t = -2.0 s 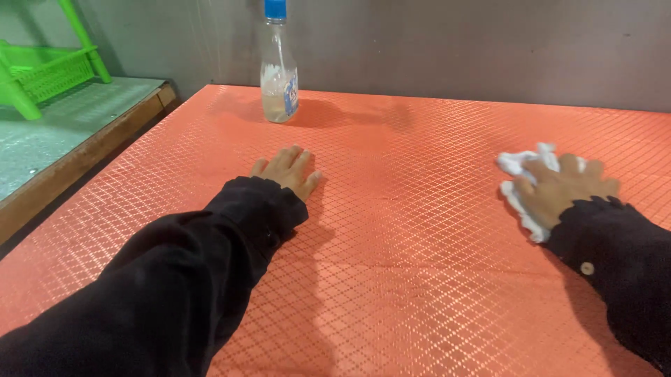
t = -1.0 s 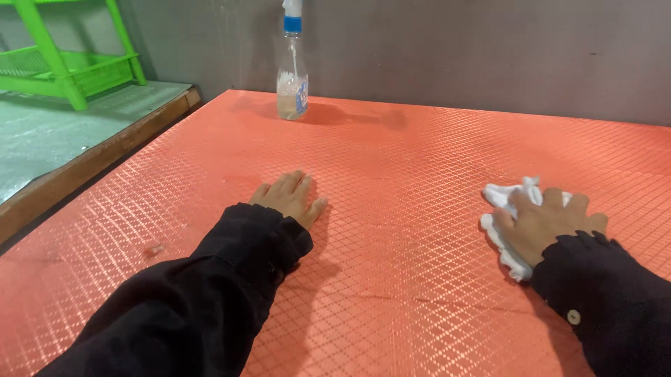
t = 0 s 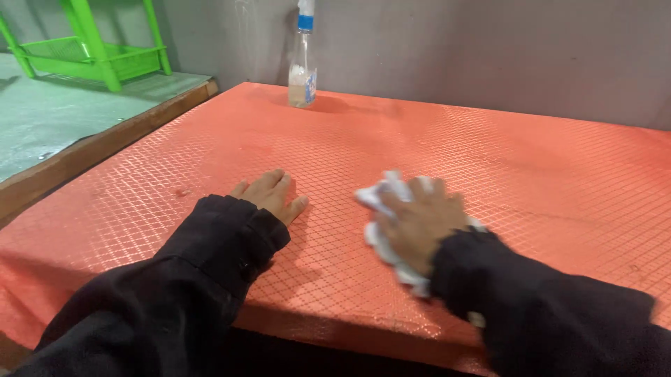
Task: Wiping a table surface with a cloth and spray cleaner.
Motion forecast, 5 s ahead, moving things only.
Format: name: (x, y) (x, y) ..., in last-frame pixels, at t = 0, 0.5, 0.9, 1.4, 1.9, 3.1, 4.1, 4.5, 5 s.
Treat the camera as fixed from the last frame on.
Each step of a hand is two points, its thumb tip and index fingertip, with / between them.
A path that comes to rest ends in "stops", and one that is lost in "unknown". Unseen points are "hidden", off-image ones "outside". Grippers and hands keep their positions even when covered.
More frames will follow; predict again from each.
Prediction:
white cloth: (401, 226) (507, 263) (395, 251) (303, 249) (238, 229) (345, 134) (356, 137) (354, 138) (352, 145)
clear spray bottle with blue collar: (303, 66) (303, 66) (303, 66) (303, 66) (303, 66) (303, 66) (307, 67) (297, 70) (233, 91)
left hand: (304, 201)/(286, 176) (289, 199)/(278, 175) (284, 195)/(275, 173) (238, 187)/(235, 172) (211, 173)/(210, 158) (291, 124)/(282, 115) (319, 101)/(301, 69) (310, 66)/(292, 47) (260, 69)/(254, 69)
right hand: (381, 218)/(389, 195) (487, 261)/(476, 229) (378, 254)/(361, 220) (283, 254)/(276, 226) (221, 235)/(216, 210) (333, 127)/(340, 119) (346, 133)/(349, 122) (341, 131)/(348, 124) (338, 143)/(341, 126)

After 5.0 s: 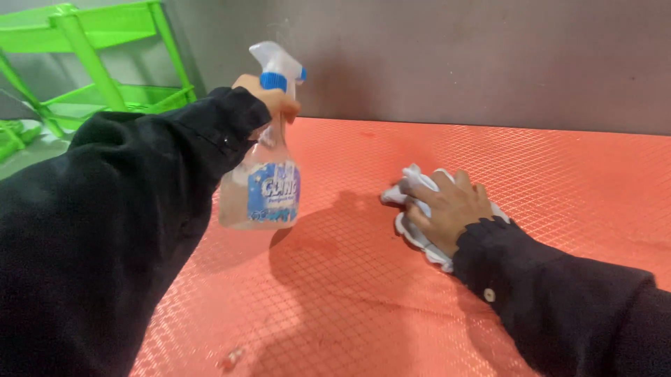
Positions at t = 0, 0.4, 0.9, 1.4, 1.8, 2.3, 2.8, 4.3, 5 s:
white cloth: (428, 213) (447, 235) (474, 252) (479, 276) (485, 296) (508, 293) (505, 294) (403, 195) (404, 165)
clear spray bottle with blue collar: (264, 157) (230, 204) outside outside outside (292, 148) (422, 132) (506, 151) (506, 151)
left hand: (293, 114)/(285, 112) (286, 148)/(283, 158) (156, 290)/(149, 276) (177, 375)/(168, 352) (319, 261)/(306, 247) (303, 95)/(297, 80) (421, 95)/(397, 87) (298, 192)/(280, 176) (300, 200)/(278, 177)
right hand: (409, 211)/(409, 184) (430, 232)/(429, 209) (458, 250)/(456, 225) (464, 272)/(462, 238) (463, 289)/(459, 249) (484, 283)/(478, 246) (488, 297)/(483, 259) (384, 190)/(389, 170) (393, 162)/(396, 150)

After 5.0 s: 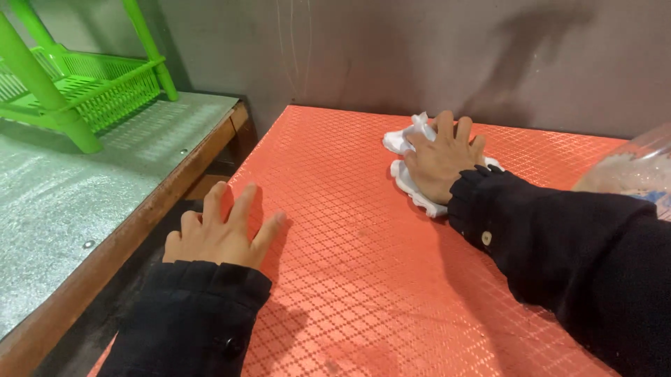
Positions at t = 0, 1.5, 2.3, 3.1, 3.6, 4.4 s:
white cloth: (421, 162) (390, 211) (456, 305) outside outside outside
left hand: (284, 221)/(249, 183) (219, 274)/(194, 228) outside/(142, 316) outside outside outside
right hand: (408, 159)/(410, 141) (370, 218)/(384, 186) (439, 326)/(444, 269) outside outside outside

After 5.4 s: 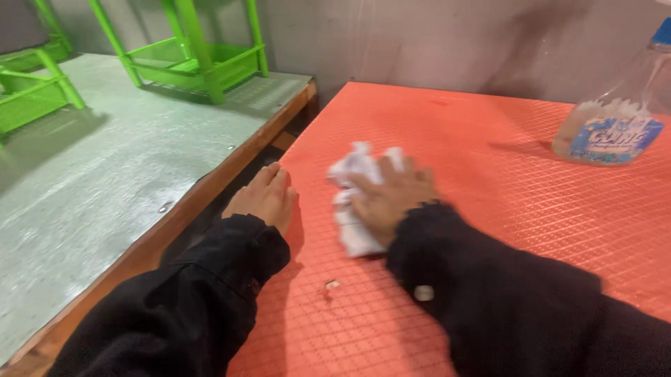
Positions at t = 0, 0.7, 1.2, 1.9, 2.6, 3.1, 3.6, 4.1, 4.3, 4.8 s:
white cloth: (363, 196) (364, 138) (441, 127) (393, 114) (440, 134) (430, 213) (366, 307) (376, 167) (386, 146) (364, 114)
left hand: (293, 192)/(284, 179) (343, 155)/(336, 142) (334, 137)/(325, 131) (347, 148)/(338, 133) (325, 148)/(317, 135) (341, 175)/(324, 150) (309, 215)/(293, 186) (308, 201)/(291, 176) (311, 194)/(295, 171) (311, 190)/(298, 165)
right hand: (356, 200)/(351, 173) (352, 143)/(350, 130) (436, 127)/(431, 118) (382, 117)/(380, 108) (428, 144)/(424, 130) (416, 234)/(396, 203) (361, 358)/(334, 308) (357, 175)/(359, 151) (372, 153)/(373, 134) (350, 121)/(354, 108)

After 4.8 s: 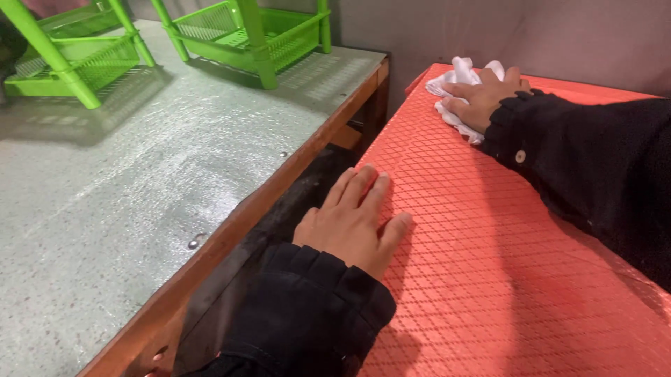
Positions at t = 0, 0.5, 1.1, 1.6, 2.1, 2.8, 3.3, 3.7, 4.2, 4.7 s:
white cloth: (463, 96) (557, 121) (455, 112) (609, 192) (425, 151) (526, 246) (445, 293) outside (368, 337) outside
left hand: (405, 216)/(382, 172) (388, 215)/(365, 172) (434, 216)/(407, 170) (400, 215)/(376, 173) (420, 217)/(393, 172) (360, 263)/(334, 215) (313, 317)/(290, 267) (292, 374)/(272, 322) outside/(231, 364) outside
right hand: (444, 104)/(448, 86) (530, 132)/(533, 112) (435, 123)/(430, 105) (589, 208)/(564, 179) (408, 169)/(399, 140) (494, 266)/(475, 219) (426, 323)/(396, 267) outside/(504, 355) outside/(307, 312) outside

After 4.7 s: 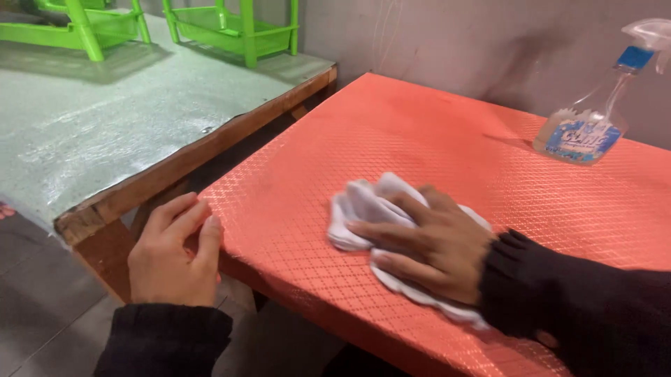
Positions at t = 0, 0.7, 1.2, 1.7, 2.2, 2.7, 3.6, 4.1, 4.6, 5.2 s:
white cloth: (396, 237) (253, 226) (238, 232) (393, 262) (440, 174) (456, 141) (494, 153) (645, 217) (665, 199) (570, 168)
clear spray bottle with blue collar: (593, 115) (593, 115) (593, 115) (593, 115) (593, 115) (593, 115) (593, 115) (593, 115) (593, 115) (584, 92)
left hand: (214, 218)/(208, 204) (152, 223)/(153, 214) (166, 206)/(170, 198) (313, 190)/(302, 180) (399, 200)/(385, 173) (442, 183)/(425, 158) (441, 159)/(435, 146) (487, 154)/(474, 139) (507, 163)/(487, 146) (577, 88)/(543, 71)
right hand: (382, 261)/(355, 227) (233, 257)/(221, 221) (206, 263)/(195, 226) (374, 301)/(348, 255) (428, 183)/(418, 163) (447, 145)/(442, 134) (485, 160)/(476, 147) (665, 220)/(642, 203) (632, 185)/(638, 179) (543, 161)/(538, 150)

